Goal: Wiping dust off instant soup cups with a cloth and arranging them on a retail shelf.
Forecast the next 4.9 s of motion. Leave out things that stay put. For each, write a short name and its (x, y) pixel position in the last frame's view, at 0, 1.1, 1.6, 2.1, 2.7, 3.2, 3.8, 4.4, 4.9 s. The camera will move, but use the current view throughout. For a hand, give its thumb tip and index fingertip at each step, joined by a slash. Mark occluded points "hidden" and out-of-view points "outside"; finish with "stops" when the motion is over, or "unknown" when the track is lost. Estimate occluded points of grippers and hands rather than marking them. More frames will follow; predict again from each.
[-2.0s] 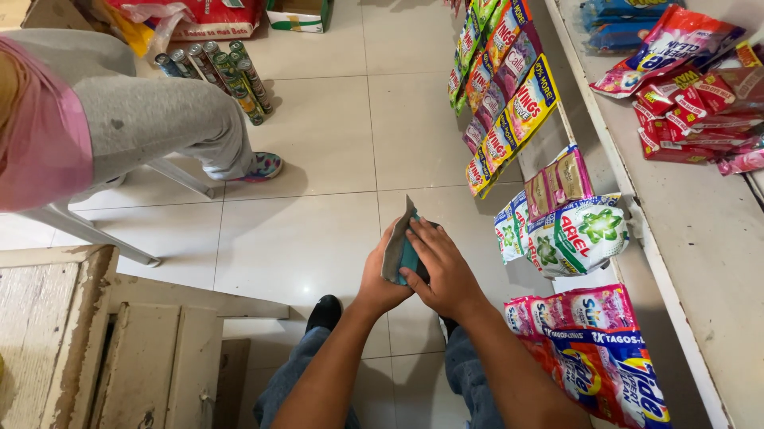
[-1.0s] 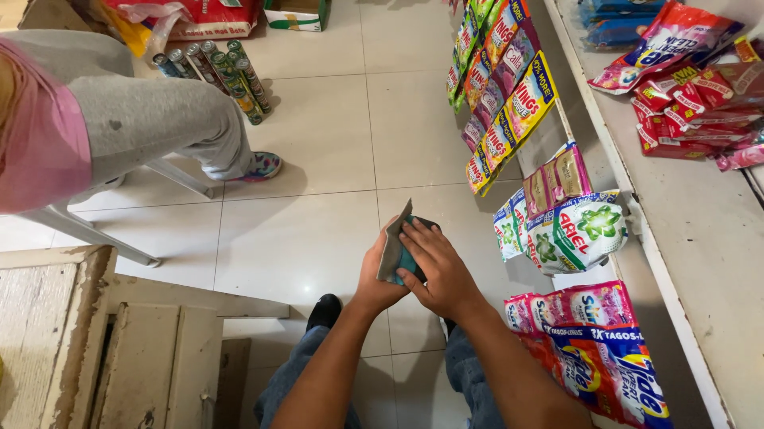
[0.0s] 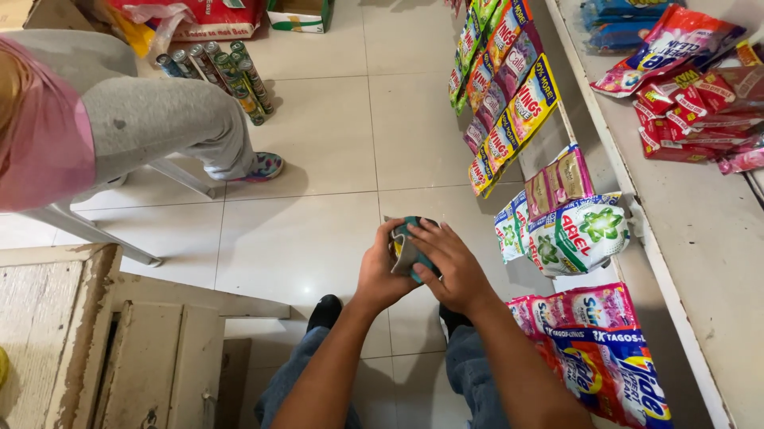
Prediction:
yellow instant soup cup: (399, 248) (415, 231) stops
right hand: (416, 265)/(412, 236) (407, 271)/(406, 245) (408, 271)/(405, 246) (409, 272)/(405, 245) (409, 272)/(406, 245) (409, 272)/(405, 245) (409, 272)/(406, 245) (409, 272)/(407, 245) (400, 286)/(398, 259)

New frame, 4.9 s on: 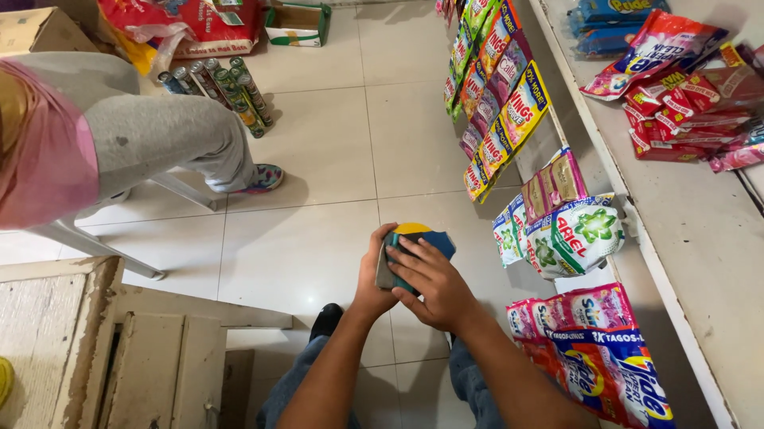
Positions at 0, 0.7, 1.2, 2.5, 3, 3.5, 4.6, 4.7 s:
grey, teal and blue cloth: (406, 256) (395, 253) (396, 260) (386, 261) (395, 255) stops
yellow instant soup cup: (409, 235) (399, 228) (413, 238) (404, 237) (400, 235) stops
left hand: (415, 269)/(395, 224) (408, 260)/(376, 213) (400, 258)/(400, 225) (415, 269)/(396, 225) (412, 266)/(394, 225) (408, 259)/(382, 219) stops
right hand: (394, 291)/(391, 265) (392, 295)/(394, 252) (384, 295)/(387, 251) (385, 290)/(384, 252) (394, 275)/(404, 237) (395, 278)/(402, 237) (398, 274)/(400, 240) (399, 274)/(402, 241)

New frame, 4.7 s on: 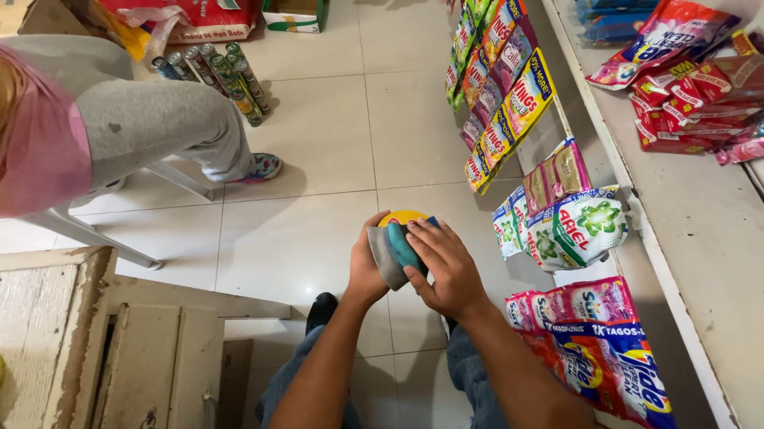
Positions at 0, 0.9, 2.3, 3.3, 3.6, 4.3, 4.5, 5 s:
grey, teal and blue cloth: (398, 248) (407, 253) (406, 248) (398, 241) (404, 234) (404, 240) (398, 237) (376, 230)
yellow instant soup cup: (401, 224) (408, 229) (404, 226) (387, 239) (382, 243) hidden hidden hidden
left hand: (416, 255)/(392, 211) (424, 264)/(405, 219) (419, 262)/(399, 213) (415, 263)/(390, 211) (415, 256)/(383, 207) (421, 262)/(398, 215) (409, 249)/(381, 209) (367, 226)/(384, 214)
right hand: (405, 266)/(409, 232) (403, 272)/(407, 239) (408, 268)/(411, 232) (395, 279)/(401, 239) (406, 267)/(414, 225) (402, 271)/(404, 235) (404, 269)/(412, 226) (384, 282)/(389, 244)

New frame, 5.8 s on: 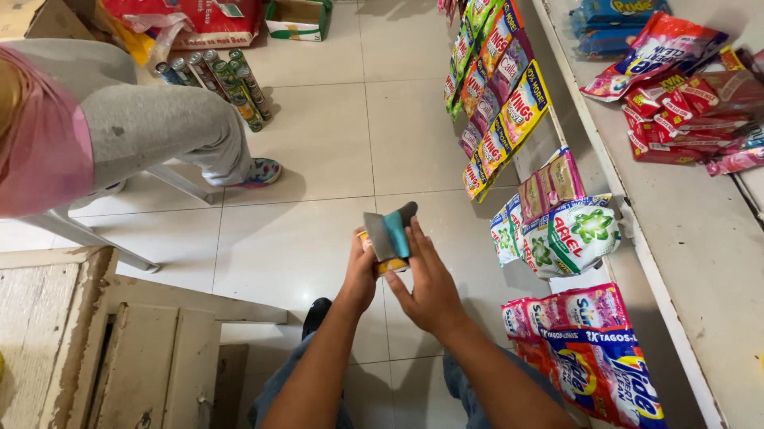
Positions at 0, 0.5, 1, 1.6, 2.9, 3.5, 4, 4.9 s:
grey, teal and blue cloth: (390, 232) (375, 233) (374, 232) (385, 224) (406, 240) (365, 242) (370, 242) (375, 242)
yellow instant soup cup: (381, 254) (352, 240) (359, 251) (367, 244) (376, 245) hidden hidden (359, 227)
left hand: (375, 240)/(375, 226) (349, 229)/(364, 218) (347, 231)/(370, 221) (353, 230)/(372, 221) (382, 247)/(404, 237) (327, 230)/(376, 220) (327, 232)/(375, 218) (340, 228)/(377, 217)
right hand: (388, 273)/(409, 229) (385, 275)/(395, 236) (380, 282)/(388, 237) (386, 278)/(396, 233) (390, 295)/(387, 287) (370, 298)/(369, 257) (380, 289)/(389, 241) (388, 283)/(397, 234)

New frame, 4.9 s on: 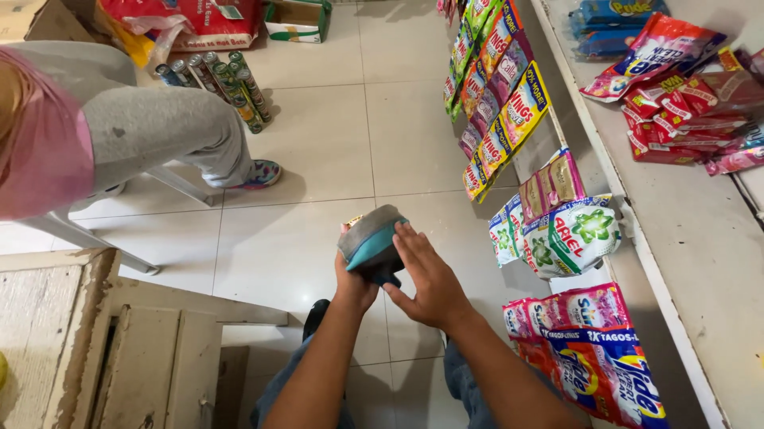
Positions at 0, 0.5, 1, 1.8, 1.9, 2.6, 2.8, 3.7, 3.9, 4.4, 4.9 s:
grey, teal and blue cloth: (372, 243) (373, 256) (375, 248) (386, 245) (389, 246) (394, 245) (391, 245) (390, 249) (418, 245) (401, 236) (395, 234)
yellow instant soup cup: (357, 229) (370, 225) (365, 227) (368, 234) (372, 232) (376, 232) (372, 236) (370, 238) (385, 251) (377, 246) (372, 239)
left hand: (339, 230)/(375, 219) (347, 226)/(381, 218) (346, 229)/(380, 219) (348, 229)/(382, 222) (347, 233)/(384, 225) (354, 228)/(395, 221) (351, 230)/(390, 225) (358, 236)/(389, 229) (367, 236)/(398, 230) (367, 232)/(390, 223) (361, 227)/(391, 218)
right hand: (387, 284)/(395, 235) (383, 288)/(388, 253) (379, 285)/(386, 246) (392, 272)/(401, 236) (395, 270)/(406, 233) (384, 281)/(392, 243) (382, 286)/(385, 249) (379, 297)/(380, 255) (388, 281)/(404, 230) (383, 282)/(398, 230) (381, 278)/(396, 228)

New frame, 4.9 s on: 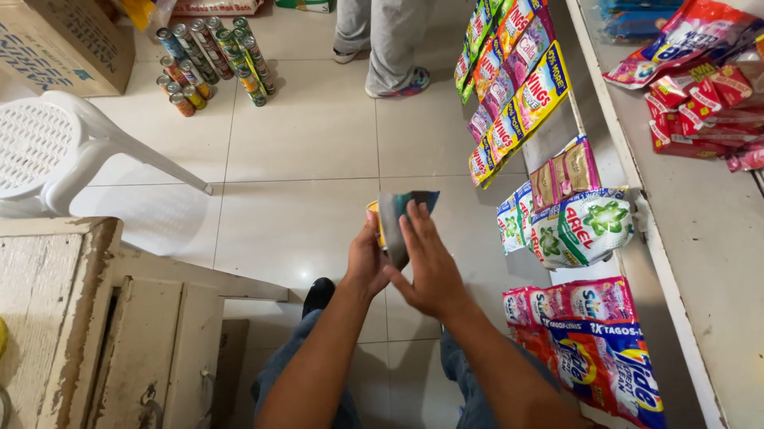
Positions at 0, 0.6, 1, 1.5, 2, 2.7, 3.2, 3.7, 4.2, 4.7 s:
grey, teal and blue cloth: (403, 222) (401, 222) (415, 220) (426, 213) (415, 222) (401, 227) (400, 230) (394, 229) (421, 222) (410, 218)
yellow instant soup cup: (378, 224) (380, 215) (391, 224) (394, 225) (388, 230) (382, 228) (378, 227) (391, 232) (406, 237) (392, 234)
left hand: (367, 212)/(399, 204) (372, 217)/(400, 208) (380, 220)/(408, 211) (380, 222)/(407, 214) (399, 237)/(418, 221) (373, 216)/(399, 206) (378, 220)/(394, 209) (363, 214)/(392, 209) (383, 221)/(397, 216) (367, 214)/(398, 207)
right hand: (387, 266)/(404, 215) (385, 272)/(399, 223) (390, 268)/(410, 221) (392, 271)/(409, 220) (412, 275)/(415, 243) (394, 260)/(417, 215) (394, 257)/(418, 212) (394, 253)/(421, 209) (409, 243)/(437, 199) (398, 256)/(415, 209)

